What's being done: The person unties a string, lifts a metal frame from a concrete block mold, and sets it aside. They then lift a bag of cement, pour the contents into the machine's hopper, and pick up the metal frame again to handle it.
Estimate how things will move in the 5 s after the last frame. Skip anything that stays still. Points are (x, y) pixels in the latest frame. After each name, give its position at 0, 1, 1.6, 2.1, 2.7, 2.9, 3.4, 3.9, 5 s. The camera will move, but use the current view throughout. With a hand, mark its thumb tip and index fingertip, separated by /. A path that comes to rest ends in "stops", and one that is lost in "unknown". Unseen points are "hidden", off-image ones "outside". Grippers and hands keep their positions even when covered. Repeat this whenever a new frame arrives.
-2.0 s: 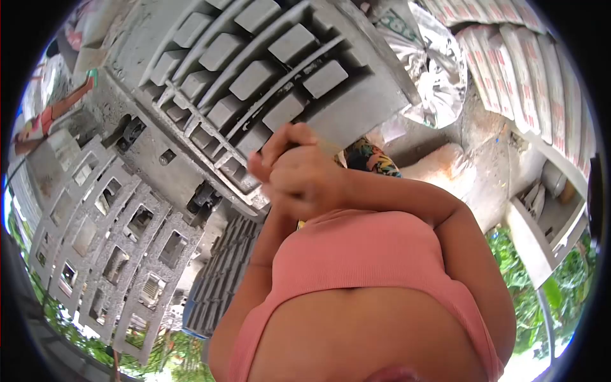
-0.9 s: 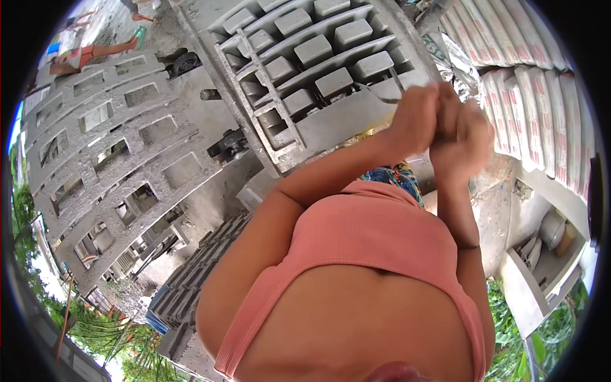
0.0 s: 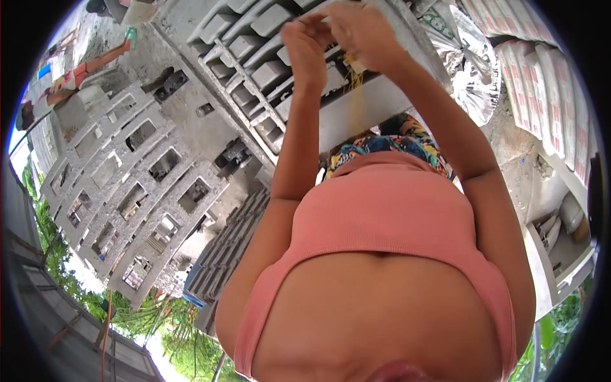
ladder-shaped metal frame: (239, 95) (239, 95) (239, 95) (239, 95) (242, 93) (245, 93) (247, 95) (236, 114) (516, 176)
metal rod with yellow string: (355, 67) (373, 81) (300, 202) (380, 175) (333, 93) (335, 85) (328, 82) (326, 89) (326, 89)
left hand: (298, 27)/(322, 19) (250, 81)/(282, 68) (266, 121)/(289, 113) (239, 134)/(249, 124) (285, 119)/(274, 117) (290, 121)/(279, 119) (278, 124)/(283, 127) (256, 148)/(264, 149) (512, 209)/(503, 210)
right hand: (324, 16)/(332, 32) (374, 47)/(398, 77) (295, 280)/(324, 268) (340, 276)/(376, 261) (311, 182)/(324, 181) (320, 170)/(328, 167) (341, 161)/(341, 158) (415, 172)/(414, 168) (518, 191)/(503, 187)

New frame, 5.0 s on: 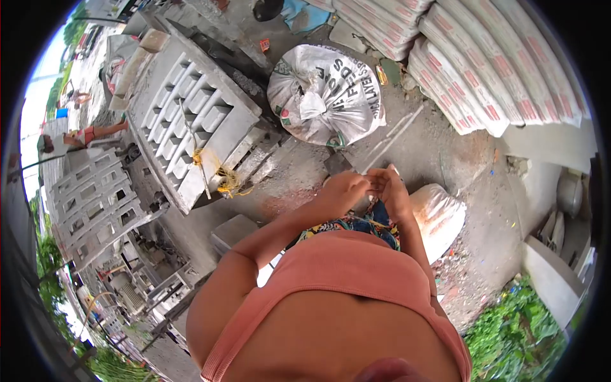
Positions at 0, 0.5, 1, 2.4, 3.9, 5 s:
ladder-shaped metal frame: (384, 153) (456, 100) (416, 62) outside (137, 42) (129, 69)
left hand: (363, 183)/(358, 192) (469, 135)/(465, 133) (397, 63)/(384, 61) outside (117, 70)/(132, 64) (123, 79)/(124, 87)
right hand: (393, 166)/(373, 174) (457, 115)/(452, 120) (428, 61)/(422, 62) outside (114, 27)/(122, 36) (127, 16)/(133, 21)

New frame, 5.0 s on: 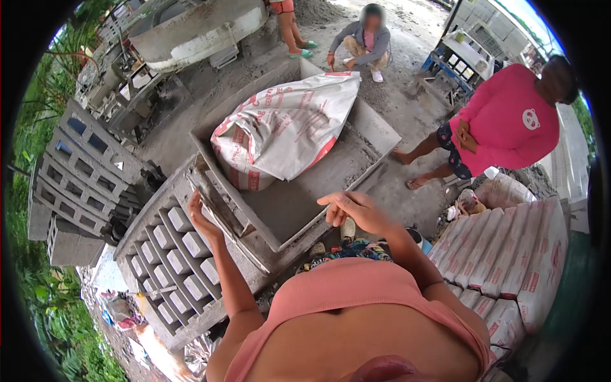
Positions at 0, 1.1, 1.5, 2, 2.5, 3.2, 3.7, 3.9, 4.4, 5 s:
white and red cement bag: (282, 126) (282, 126) (282, 126) (290, 125) (288, 127) (289, 122) (286, 120) (284, 114) (285, 116) (290, 117)
left hand: (191, 211)/(196, 193) (270, 142)/(274, 140) (250, 118)/(251, 115) (257, 118)/(253, 110) (261, 112)/(257, 112) (261, 114)/(257, 120) (244, 106)/(245, 119) (228, 106)/(236, 117) (229, 111)/(239, 124) (233, 112)/(240, 122)
right hand: (341, 193)/(323, 203) (356, 152)/(352, 154) (358, 158)/(355, 161) (354, 153)/(355, 155) (353, 149)/(355, 149) (354, 149)/(359, 149) (358, 143)/(363, 145) stops

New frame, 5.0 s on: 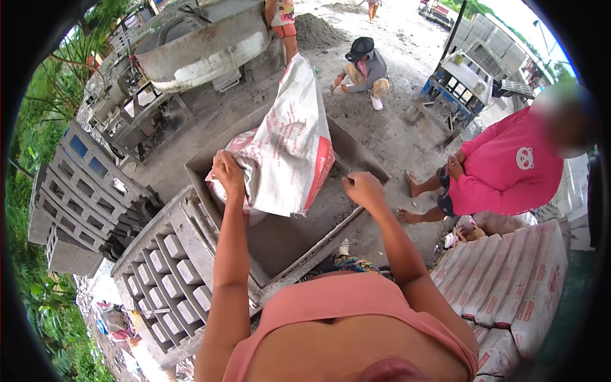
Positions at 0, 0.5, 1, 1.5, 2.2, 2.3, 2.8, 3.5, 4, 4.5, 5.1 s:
white and red cement bag: (282, 153) (279, 155) (269, 156) (272, 159) (276, 161) (276, 161) (278, 161) (278, 158) (263, 142) (256, 135) (253, 146)
left hand: (223, 152)/(230, 161) (224, 152)/(229, 164) (225, 152)/(230, 163) (224, 152)/(229, 163) (225, 152)/(230, 163) (226, 153)/(230, 164) (226, 154)/(231, 165) (225, 152)/(233, 164) (206, 141)/(215, 139) (246, 160)/(246, 151) (239, 130)/(239, 140)
right hand: (346, 180)/(352, 185) (347, 176)/(353, 182) (345, 178)/(351, 181) (344, 180)/(350, 183) (344, 176)/(351, 181) (345, 176)/(352, 181) (346, 176)/(353, 181) (339, 183)/(346, 183) (253, 134)/(243, 124) (245, 116)/(235, 107) (274, 116)/(273, 115)

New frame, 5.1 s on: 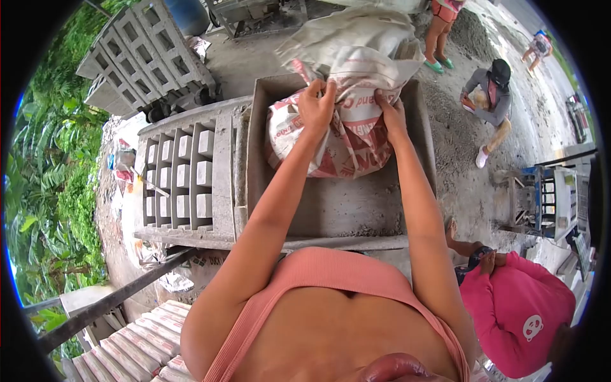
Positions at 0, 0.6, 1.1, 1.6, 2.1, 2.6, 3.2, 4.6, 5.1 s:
ladder-shaped metal frame: (241, 162) (241, 162) (241, 162) (241, 162) (241, 162) (241, 162) (241, 162) (241, 162) (233, 193)
white and red cement bag: (336, 110) (353, 113) (439, 180) (420, 359) (354, 381) (300, 332) (301, 314) hidden hidden
left hand: (332, 84)/(326, 93) (288, 72)/(299, 73) (371, 69)/(358, 35) outside/(504, 322) (374, 360)/(396, 352) (325, 326)/(315, 322) (319, 316)/(319, 312) (237, 177)/(243, 166) (224, 174)/(230, 169)
right hand: (380, 93)/(381, 89) (387, 101)/(382, 106) (515, 179)/(511, 162) outside outside (290, 330)/(293, 328) (289, 320)/(283, 318) (397, 292)/(397, 285) (337, 295)/(337, 289)

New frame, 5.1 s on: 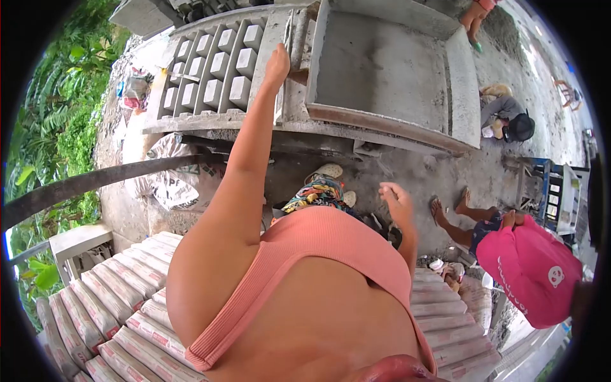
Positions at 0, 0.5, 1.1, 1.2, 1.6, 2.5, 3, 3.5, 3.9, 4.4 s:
ladder-shaped metal frame: (284, 69) (279, 67) (294, 32) (320, 38) (385, 69) (459, 118) (461, 141) (463, 143) (455, 149) (448, 140)
left hand: (283, 45)/(284, 49) (281, 40)/(282, 59) (250, 9)/(291, 25) (279, 3)/(318, 20) (366, 24)/(385, 40) (471, 143)/(461, 142) (470, 181)/(472, 166) (463, 192)/(464, 171) (444, 206)/(456, 177) (438, 201)/(450, 171)
right hand: (387, 187)/(383, 184) (401, 160)/(397, 158) (327, 125)/(337, 88) (317, 134)/(330, 84) (367, 157)/(387, 142) (471, 184)/(459, 197) (471, 219)/(455, 229) (464, 219)/(450, 227) (451, 234)/(436, 243) (447, 235)/(429, 237)

